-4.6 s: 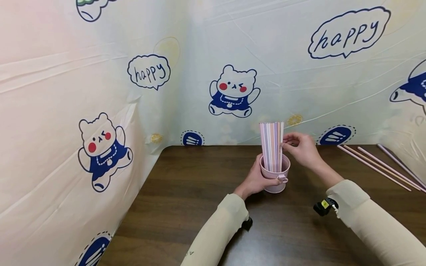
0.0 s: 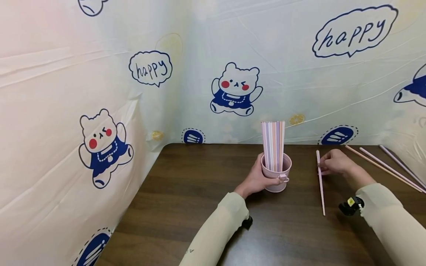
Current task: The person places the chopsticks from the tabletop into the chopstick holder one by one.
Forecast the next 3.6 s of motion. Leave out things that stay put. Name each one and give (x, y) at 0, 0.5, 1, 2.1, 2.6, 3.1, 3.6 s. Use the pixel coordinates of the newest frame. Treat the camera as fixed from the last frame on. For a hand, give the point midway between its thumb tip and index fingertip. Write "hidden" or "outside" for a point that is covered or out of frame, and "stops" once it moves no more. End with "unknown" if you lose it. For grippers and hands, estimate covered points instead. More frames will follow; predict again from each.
pink chopstick: (321, 183) (314, 160) (312, 140) (294, 143) (286, 150) stops
right hand: (314, 166) (310, 141) (312, 120) (293, 130) (281, 138) (279, 139) (295, 134)

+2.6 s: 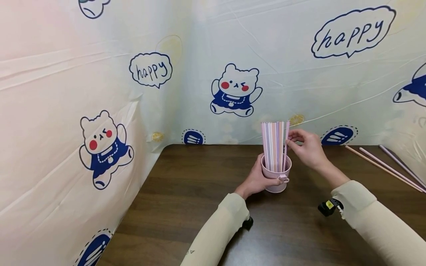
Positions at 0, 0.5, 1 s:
right hand: (281, 139) (279, 139) (295, 135)

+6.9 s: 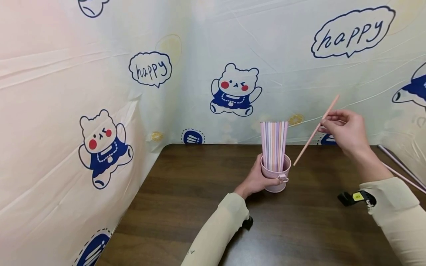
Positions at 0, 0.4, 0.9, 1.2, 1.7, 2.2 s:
orange chopstick: (316, 130) (302, 131) (289, 146) (286, 149) stops
right hand: (316, 119) (300, 123) (284, 139) (281, 143) (281, 143) (297, 143)

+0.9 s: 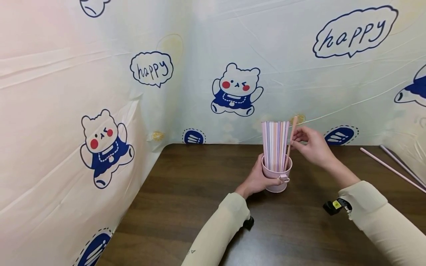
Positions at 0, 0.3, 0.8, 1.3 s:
right hand: (285, 139) (283, 143) (282, 143) (299, 143)

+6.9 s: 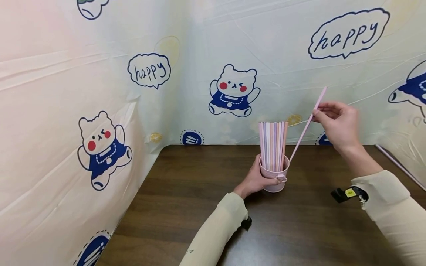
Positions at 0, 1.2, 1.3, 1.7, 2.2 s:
pink chopstick: (308, 126) (284, 150) stops
right hand: (308, 110) (279, 139) (279, 139) (281, 138) (295, 136)

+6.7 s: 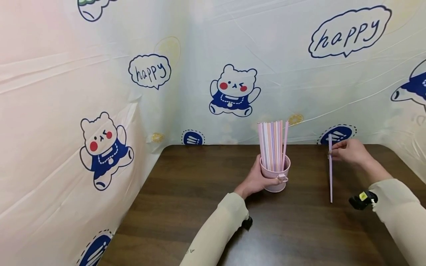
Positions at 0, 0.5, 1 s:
purple chopstick: (331, 168) (322, 143) hidden
right hand: (326, 151) (321, 126) unknown

